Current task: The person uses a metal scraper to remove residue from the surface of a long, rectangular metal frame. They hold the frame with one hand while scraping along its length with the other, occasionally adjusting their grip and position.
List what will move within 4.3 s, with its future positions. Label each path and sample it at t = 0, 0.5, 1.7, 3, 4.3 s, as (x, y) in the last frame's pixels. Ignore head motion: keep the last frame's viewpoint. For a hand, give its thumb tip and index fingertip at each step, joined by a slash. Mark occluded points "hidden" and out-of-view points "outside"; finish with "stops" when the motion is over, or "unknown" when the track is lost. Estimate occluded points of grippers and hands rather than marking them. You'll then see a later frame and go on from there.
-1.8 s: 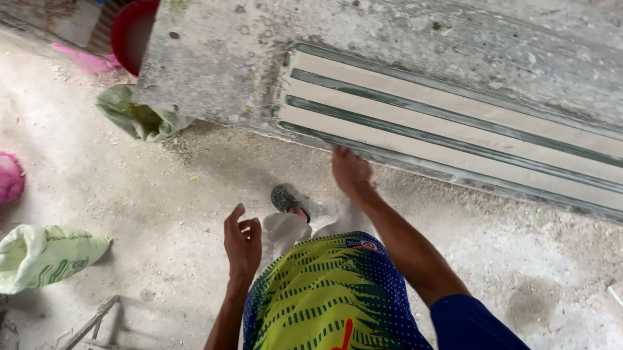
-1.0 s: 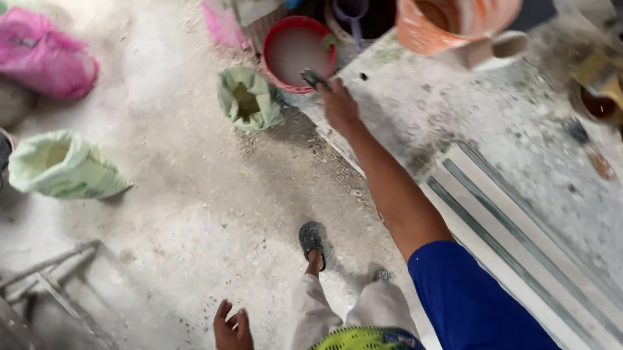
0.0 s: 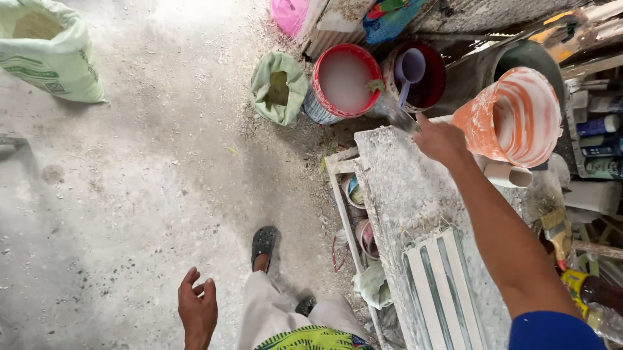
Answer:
metal scraper: (404, 121) (411, 115) outside (495, 338) (470, 346)
orange plaster-streaked bucket: (510, 117) (510, 117) (510, 117) (510, 117) (529, 101)
left hand: (210, 280)/(193, 270) (201, 283)/(184, 274) (460, 312)/(480, 290) (441, 304)/(450, 270) (510, 107)/(489, 91)
right hand: (413, 138)/(415, 128) (417, 125)/(415, 124) outside (496, 345)/(492, 344) (456, 347)/(457, 348)

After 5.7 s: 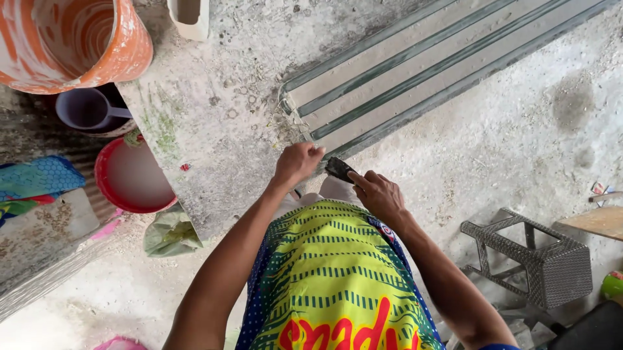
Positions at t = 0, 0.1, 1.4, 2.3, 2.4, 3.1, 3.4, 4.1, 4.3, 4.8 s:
metal scraper: (342, 170) (340, 169) (327, 167) (321, 162) (318, 159) (319, 158) (322, 165) (330, 178) (343, 147) (323, 148)
left hand: (323, 150)/(311, 161) (328, 139)/(316, 147) (329, 134)/(329, 134) (329, 131)/(328, 133) (328, 130)/(328, 131) (325, 129)/(326, 130) (332, 130)/(332, 131) (324, 148)/(324, 147) (312, 173)/(312, 167) (301, 181)/(310, 162)
right hand: (354, 187)/(350, 175) (354, 186)/(348, 173) (329, 189)/(331, 171) (329, 184)/(326, 164) (323, 180)/(320, 157) (325, 184)/(323, 162) (323, 185)/(324, 173) (340, 195)/(335, 184) (351, 168)/(347, 155) (334, 167)/(330, 153)

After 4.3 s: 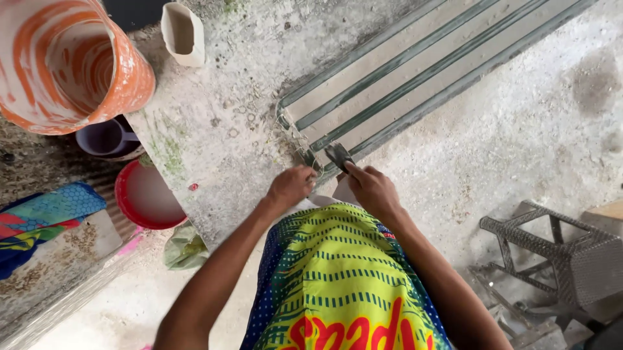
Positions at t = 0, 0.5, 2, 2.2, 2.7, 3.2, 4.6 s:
metal scraper: (341, 157) (322, 159) (318, 164) (315, 162) (310, 158) stops
left hand: (314, 184)/(314, 178) (304, 192)/(311, 173) (324, 120)/(334, 118) (321, 123)/(334, 119) (314, 126)/(331, 111) (325, 126)/(326, 122) (318, 106)/(312, 116)
right hand: (351, 178)/(346, 165) (334, 177)/(330, 163) (324, 184)/(324, 169) (322, 182)/(321, 166) (314, 177)/(314, 163) (315, 176)/(315, 162) (310, 170)/(313, 161)

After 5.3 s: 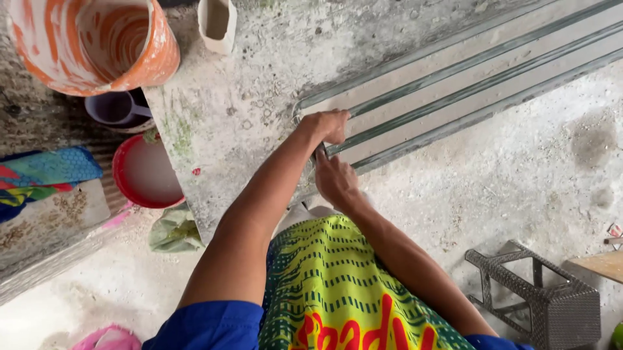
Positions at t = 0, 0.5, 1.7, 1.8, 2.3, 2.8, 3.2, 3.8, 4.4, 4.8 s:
metal scraper: (320, 153) (316, 156) (320, 136) (319, 134) (315, 142) (305, 135) (306, 146) (305, 143) (297, 145) (349, 144)
left hand: (330, 113)/(326, 119) (319, 120)/(315, 122) (290, 125)/(274, 114) (292, 130)/(282, 132) (324, 104)/(314, 101) (324, 108)/(316, 111) (326, 110)/(315, 116) (319, 112)/(315, 114) (323, 115)/(306, 116) (331, 124)/(314, 108)
right hand: (320, 165)/(321, 154) (321, 177)/(321, 162) (325, 158)/(325, 144) (322, 152)/(324, 140) (317, 161)/(318, 147) (313, 156)/(314, 144) (310, 165)/(310, 151) (305, 159)/(308, 150) (301, 165)/(300, 152) (355, 172)/(353, 164)

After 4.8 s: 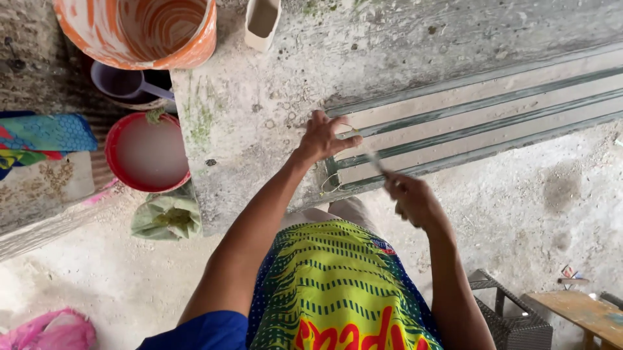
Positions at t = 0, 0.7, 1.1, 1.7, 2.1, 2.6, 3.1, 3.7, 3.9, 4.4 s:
metal scraper: (378, 164) (334, 144) (334, 138) (341, 124) (332, 132) (329, 140) (318, 127) (326, 137) (341, 96) (319, 156)
left hand: (361, 142)/(342, 123) (309, 131)/(310, 126) (312, 134)/(313, 127) (336, 154)/(337, 149) (345, 180)/(336, 155) (348, 182)/(338, 156) (355, 193)/(342, 159) (352, 193)/(336, 154) (351, 191)/(334, 156) (347, 197)/(337, 167)
right hand: (381, 192)/(378, 184) (333, 164)/(335, 151) (333, 156)/(334, 143) (344, 143)/(344, 126) (332, 148)/(334, 138) (330, 156)/(333, 157) (323, 150)/(325, 143) (327, 149)/(328, 146) (341, 109)/(342, 92) (321, 173)/(323, 157)

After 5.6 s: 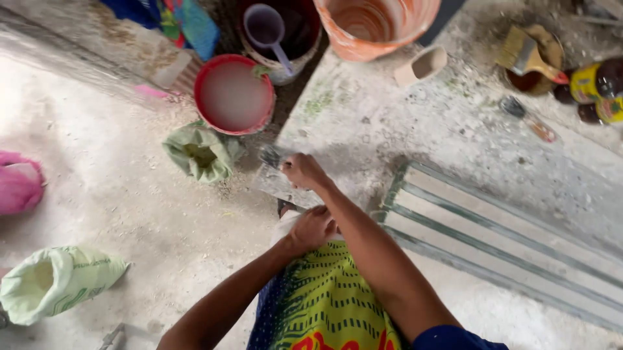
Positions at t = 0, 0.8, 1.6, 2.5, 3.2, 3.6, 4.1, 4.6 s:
metal scraper: (274, 159) (292, 157) (297, 166) (273, 157) (402, 250) (374, 245) (385, 214) (389, 202)
left hand: (337, 225)/(338, 210) (251, 176)/(245, 174) (230, 182)/(238, 184) (233, 165)/(218, 153) (378, 193)/(371, 177) (421, 212)/(408, 188) (442, 200)/(424, 189) (439, 202)/(422, 189)
right hand: (285, 166)/(293, 176) (310, 172)/(304, 159) (317, 188)/(313, 173) (290, 182)/(289, 164) (402, 273)/(403, 265) (370, 253)/(377, 240) (369, 230)/(380, 224) (372, 228)/(384, 211)

